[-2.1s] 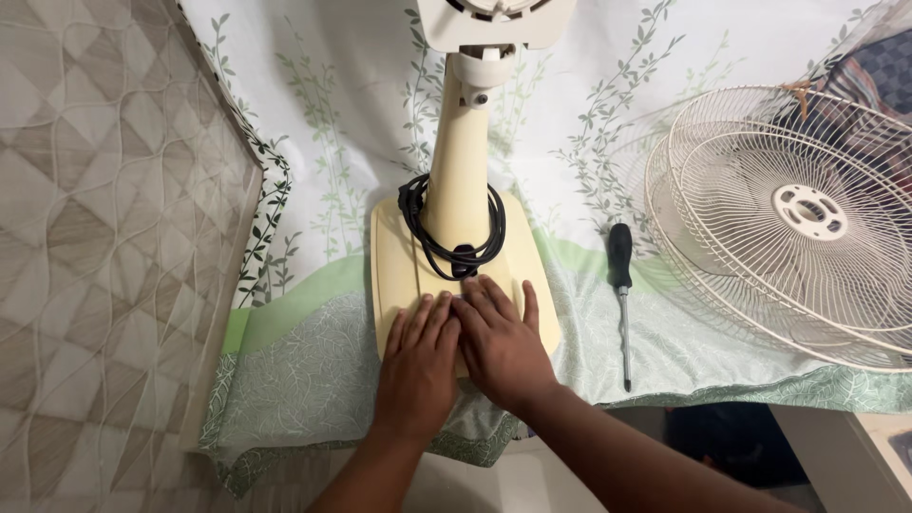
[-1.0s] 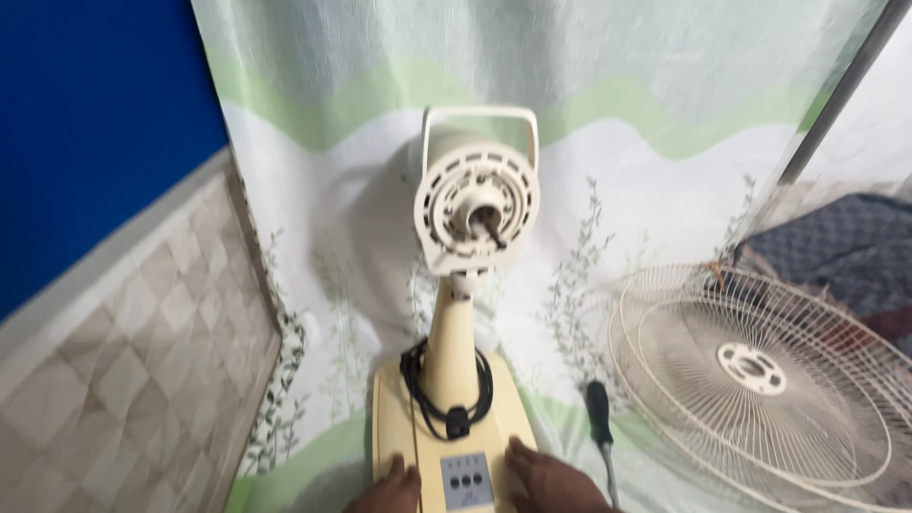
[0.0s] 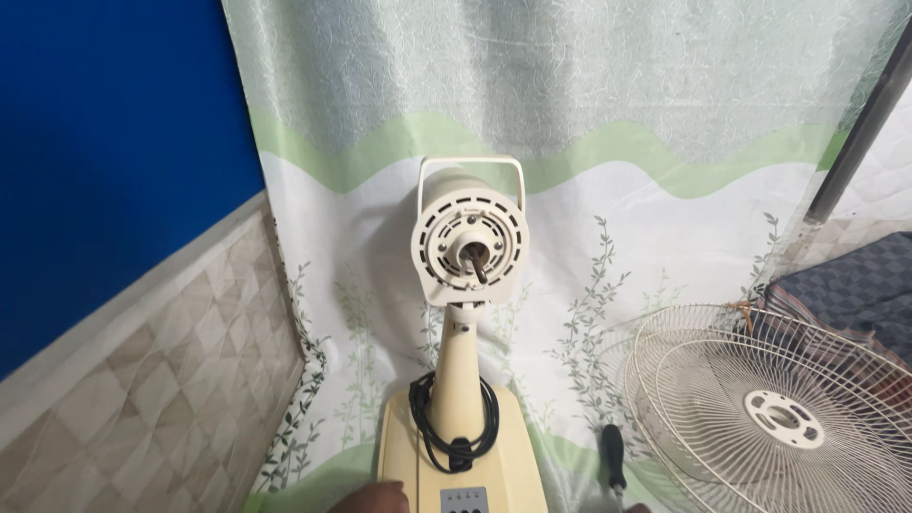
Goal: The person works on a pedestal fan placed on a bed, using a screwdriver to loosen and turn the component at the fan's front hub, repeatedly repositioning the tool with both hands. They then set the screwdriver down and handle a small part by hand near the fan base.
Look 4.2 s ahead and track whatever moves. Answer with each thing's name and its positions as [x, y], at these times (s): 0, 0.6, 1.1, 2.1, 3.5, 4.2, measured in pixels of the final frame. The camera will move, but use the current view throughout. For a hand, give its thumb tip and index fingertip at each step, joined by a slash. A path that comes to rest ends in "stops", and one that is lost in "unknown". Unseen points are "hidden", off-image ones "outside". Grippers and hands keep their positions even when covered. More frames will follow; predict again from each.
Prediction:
black-handled screwdriver: [616, 479] [574, 372] [583, 312] [628, 349] [525, 364] [522, 390]

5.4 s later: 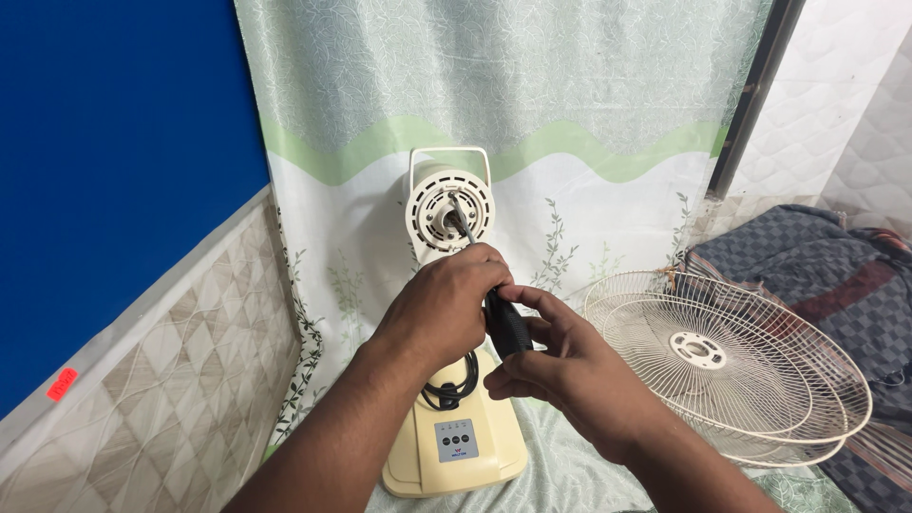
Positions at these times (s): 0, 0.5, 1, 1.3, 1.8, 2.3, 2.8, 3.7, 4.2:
black-handled screwdriver: [496, 299] [493, 300] [490, 267] [488, 274] [494, 267] [495, 263] [497, 256] stops
left hand: [474, 308]/[503, 288] [469, 306]/[499, 290] [469, 264]/[495, 249] [485, 248]/[484, 249] [485, 241]/[485, 250] [484, 245]/[481, 250] [492, 249]/[478, 254] [487, 238]/[477, 235] [486, 238]/[487, 244]
right hand: [508, 363]/[501, 296] [505, 360]/[501, 296] [528, 314]/[503, 280] [513, 306]/[489, 285] [515, 300]/[494, 273] [512, 298]/[506, 269] [507, 306]/[512, 264] [515, 286]/[514, 263] [518, 279]/[510, 253]

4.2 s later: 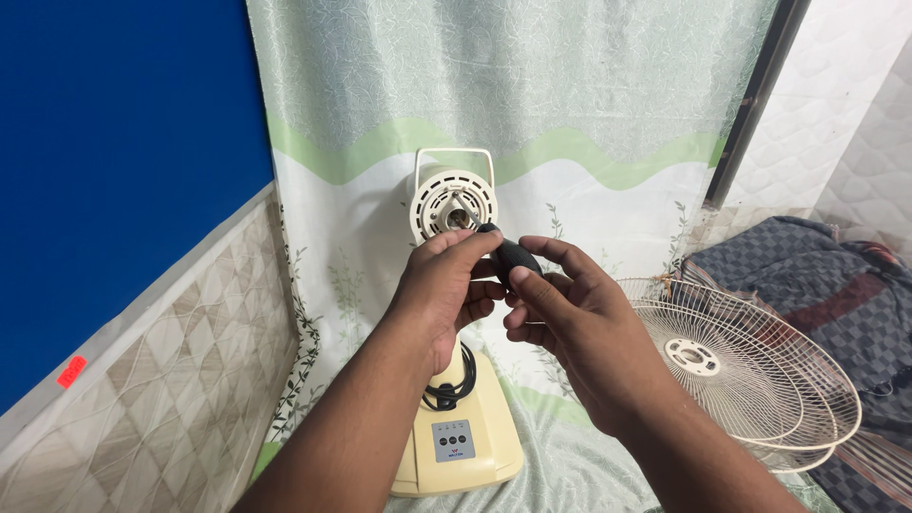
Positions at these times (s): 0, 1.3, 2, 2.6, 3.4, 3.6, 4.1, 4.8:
left hand: [493, 235]/[494, 241] [504, 238]/[502, 251] [503, 250]/[506, 256] [509, 247]/[507, 269] [505, 248]/[512, 268] [511, 251]/[501, 268] [500, 248]/[495, 254] [506, 253]/[482, 255]
right hand: [524, 275]/[516, 250] [535, 282]/[526, 256] [527, 286]/[525, 258] [524, 284]/[519, 258] [530, 280]/[518, 255] [518, 290]/[518, 257] [515, 289]/[520, 257] [516, 296]/[519, 260]

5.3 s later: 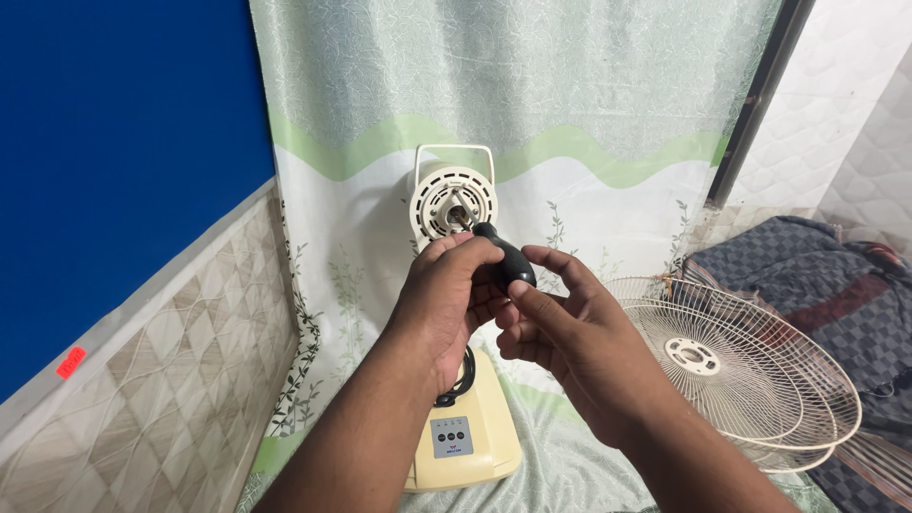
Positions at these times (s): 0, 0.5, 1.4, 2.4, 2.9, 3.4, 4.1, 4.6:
left hand: [493, 248]/[492, 248] [504, 243]/[473, 240] [490, 241]/[485, 241] [488, 248]/[491, 245] [499, 246]/[485, 245] [492, 248]/[496, 251] [503, 249]/[483, 242] [507, 243]/[498, 254]

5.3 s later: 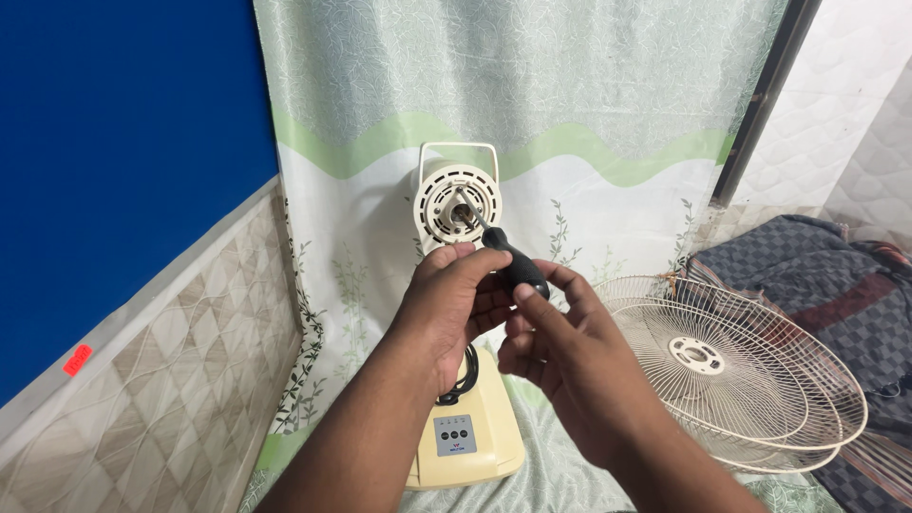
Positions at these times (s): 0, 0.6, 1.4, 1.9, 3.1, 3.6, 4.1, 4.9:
right hand: [528, 292]/[524, 271] [521, 303]/[525, 269] stops

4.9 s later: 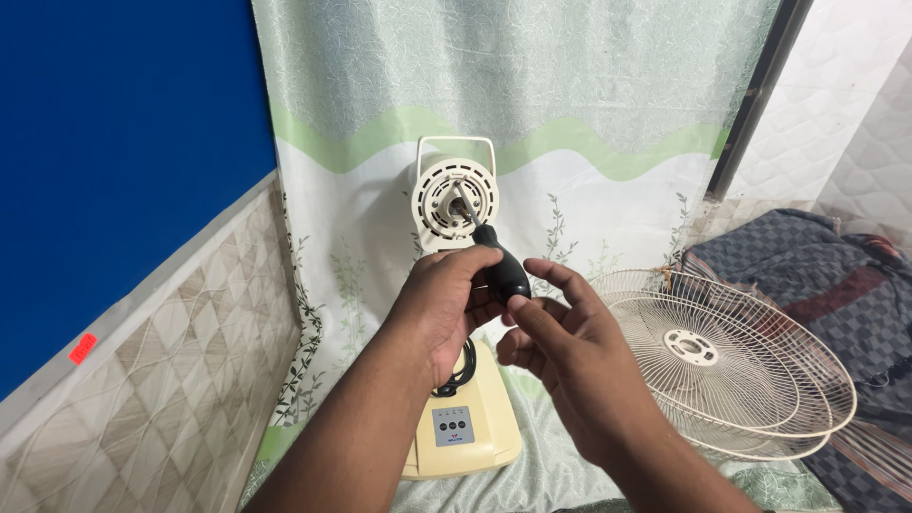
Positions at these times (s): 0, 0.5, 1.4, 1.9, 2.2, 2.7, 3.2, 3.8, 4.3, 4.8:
left hand: [491, 251]/[500, 264] [495, 246]/[503, 263] [496, 251]/[502, 267] [489, 252]/[497, 267] [493, 251]/[503, 270] [507, 253]/[507, 271] [490, 250]/[503, 269] [512, 256]/[509, 275] [495, 247]/[502, 264] [498, 246]/[492, 274]
right hand: [521, 304]/[521, 271] [529, 304]/[522, 273] [534, 296]/[523, 276] [523, 292]/[515, 272] [534, 296]/[523, 268] [532, 293]/[530, 268] [552, 282]/[510, 284] stops

